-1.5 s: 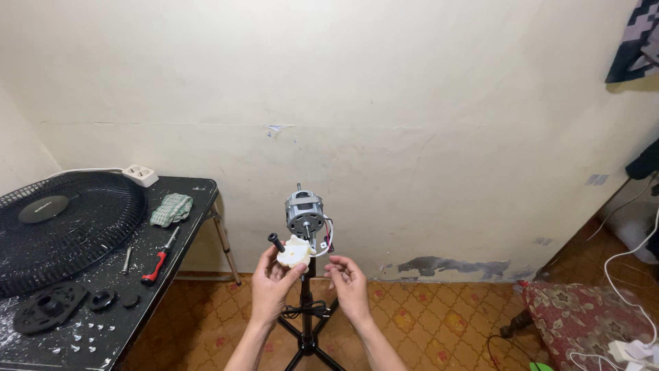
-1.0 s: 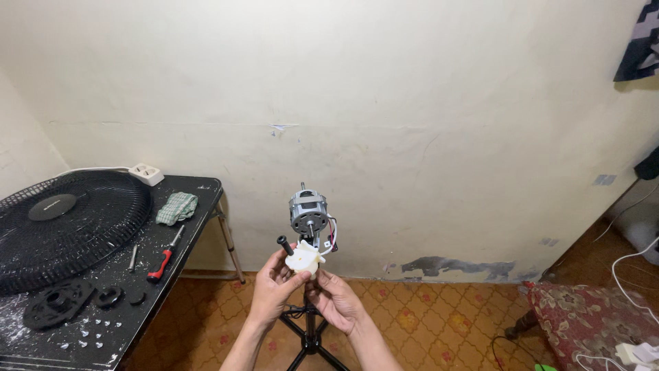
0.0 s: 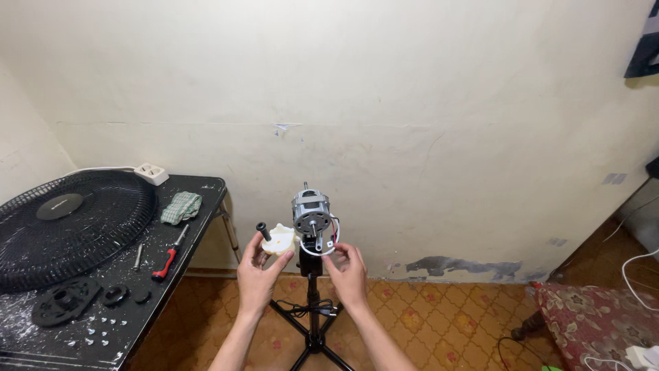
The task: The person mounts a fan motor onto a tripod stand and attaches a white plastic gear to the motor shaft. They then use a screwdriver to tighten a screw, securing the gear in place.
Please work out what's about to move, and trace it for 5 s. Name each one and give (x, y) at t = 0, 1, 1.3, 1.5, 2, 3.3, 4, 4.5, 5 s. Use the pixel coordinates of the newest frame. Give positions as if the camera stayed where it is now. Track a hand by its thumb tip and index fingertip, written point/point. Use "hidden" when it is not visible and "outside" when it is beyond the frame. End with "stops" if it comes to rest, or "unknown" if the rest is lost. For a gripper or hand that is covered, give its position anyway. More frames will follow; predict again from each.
white plastic gearbox with black knob: (278, 240) (298, 212) (304, 214) (310, 216) (303, 217) (306, 235) (308, 229) stops
left hand: (289, 254)/(268, 230) (305, 226)/(289, 199) (314, 224)/(294, 201) (320, 227)/(299, 203) (311, 229)/(290, 204) (316, 246)/(291, 224) (319, 243)/(295, 219) (314, 249)/(311, 200) (314, 250)/(311, 202)
right hand: (324, 258)/(337, 244) (325, 237)/(323, 212) (320, 253)/(331, 241) (318, 254)/(331, 245) (323, 250)/(330, 243) (321, 253)/(329, 245) (322, 254)/(328, 245) (322, 252)/(329, 246) (315, 256)/(327, 242)

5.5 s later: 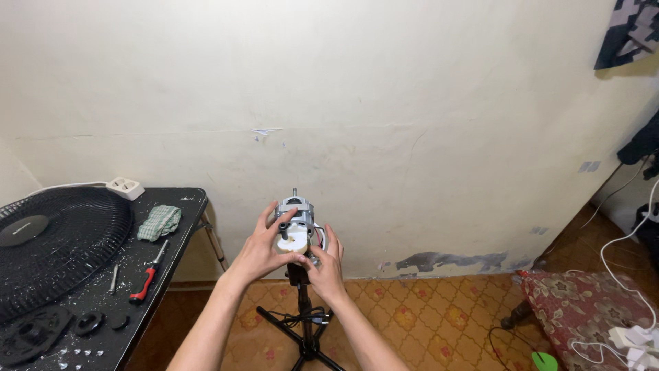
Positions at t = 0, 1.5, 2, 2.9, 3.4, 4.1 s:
left hand: (303, 260)/(292, 208) (305, 253)/(279, 234) (305, 250)/(279, 227) (301, 257)/(287, 211) (300, 257)/(286, 210) (300, 256)/(280, 230)

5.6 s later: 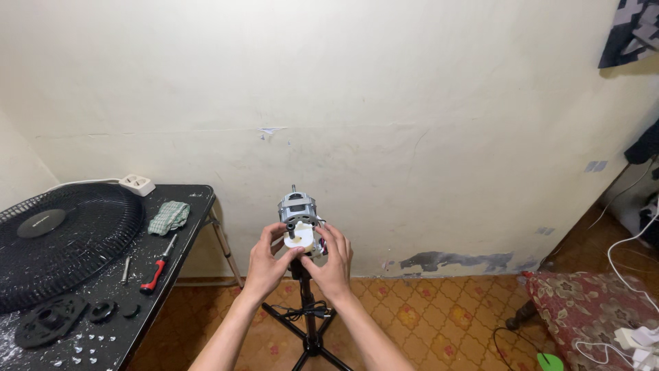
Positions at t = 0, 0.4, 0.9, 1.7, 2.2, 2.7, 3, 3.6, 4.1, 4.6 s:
left hand: (301, 248)/(285, 224) (301, 242)/(278, 208) (300, 248)/(293, 199) (299, 251)/(294, 198) (305, 247)/(293, 202) (305, 245)/(294, 201) (307, 242)/(295, 199) (307, 244)/(295, 200) (306, 247)/(295, 200) (310, 248)/(297, 207)
right hand: (303, 258)/(317, 229) (300, 249)/(308, 223) (296, 251)/(304, 225) (300, 249)/(304, 222) (299, 256)/(305, 219) (316, 258)/(320, 248) (311, 254)/(312, 248) (315, 256)/(308, 249) (312, 256)/(320, 241) (311, 251)/(313, 240)

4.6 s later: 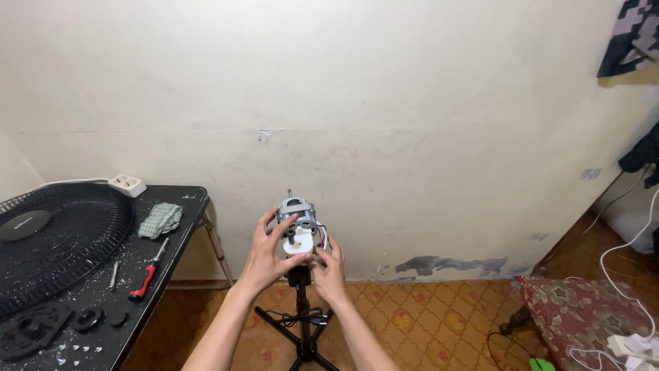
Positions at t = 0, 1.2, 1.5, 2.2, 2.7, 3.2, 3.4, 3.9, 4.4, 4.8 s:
white plastic gearbox with black knob: (298, 242) (299, 259) (300, 258) (290, 243) (303, 254) (295, 259) (290, 255) (290, 241) (290, 246) (287, 239)
left hand: (307, 257)/(294, 215) (306, 276)/(290, 242) (307, 275)/(289, 242) (296, 259)/(279, 216) (307, 270)/(291, 231) (301, 274)/(286, 237) (295, 270)/(280, 236) (291, 253)/(277, 227) (297, 264)/(277, 200) (294, 256)/(277, 204)
right hand: (308, 259)/(309, 247) (308, 283)/(307, 273) (307, 282)/(307, 271) (321, 261)/(322, 250) (319, 226)/(317, 205) (296, 227)/(295, 204) (297, 226)/(295, 202) (299, 225)/(295, 204) (299, 227)/(294, 211) (337, 241)/(330, 243)

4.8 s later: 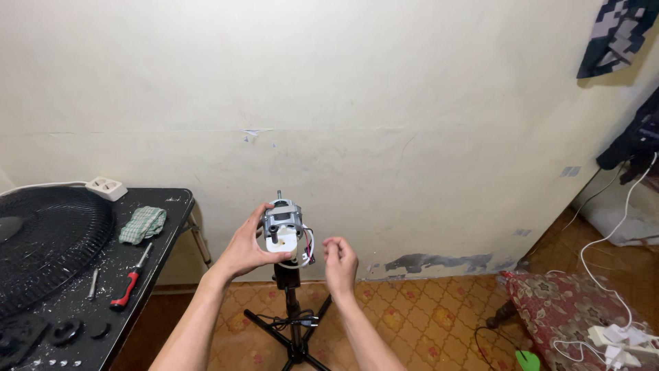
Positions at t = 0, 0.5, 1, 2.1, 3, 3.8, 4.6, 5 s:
right hand: (331, 240)/(324, 242) (300, 268)/(293, 255) (306, 255)/(298, 255) (301, 259)/(295, 256) (305, 253)/(298, 256) (298, 253)/(292, 255) (303, 248)/(291, 257) (306, 239)/(314, 227)

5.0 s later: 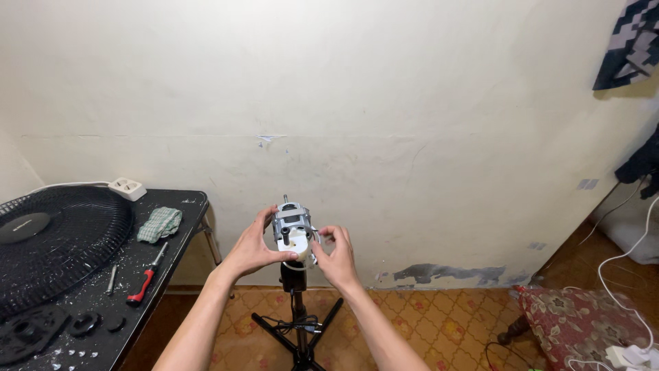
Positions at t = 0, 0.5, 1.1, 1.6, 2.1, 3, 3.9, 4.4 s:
left hand: (294, 258)/(273, 205) (295, 258)/(276, 208) (276, 267)/(267, 243) (287, 266)/(275, 238) (196, 288)/(204, 300) outside outside outside
right hand: (314, 243)/(321, 232) (295, 232)/(301, 205) (298, 237)/(305, 200) (303, 237)/(316, 199) (305, 277)/(299, 283) (161, 344)/(158, 344) outside outside

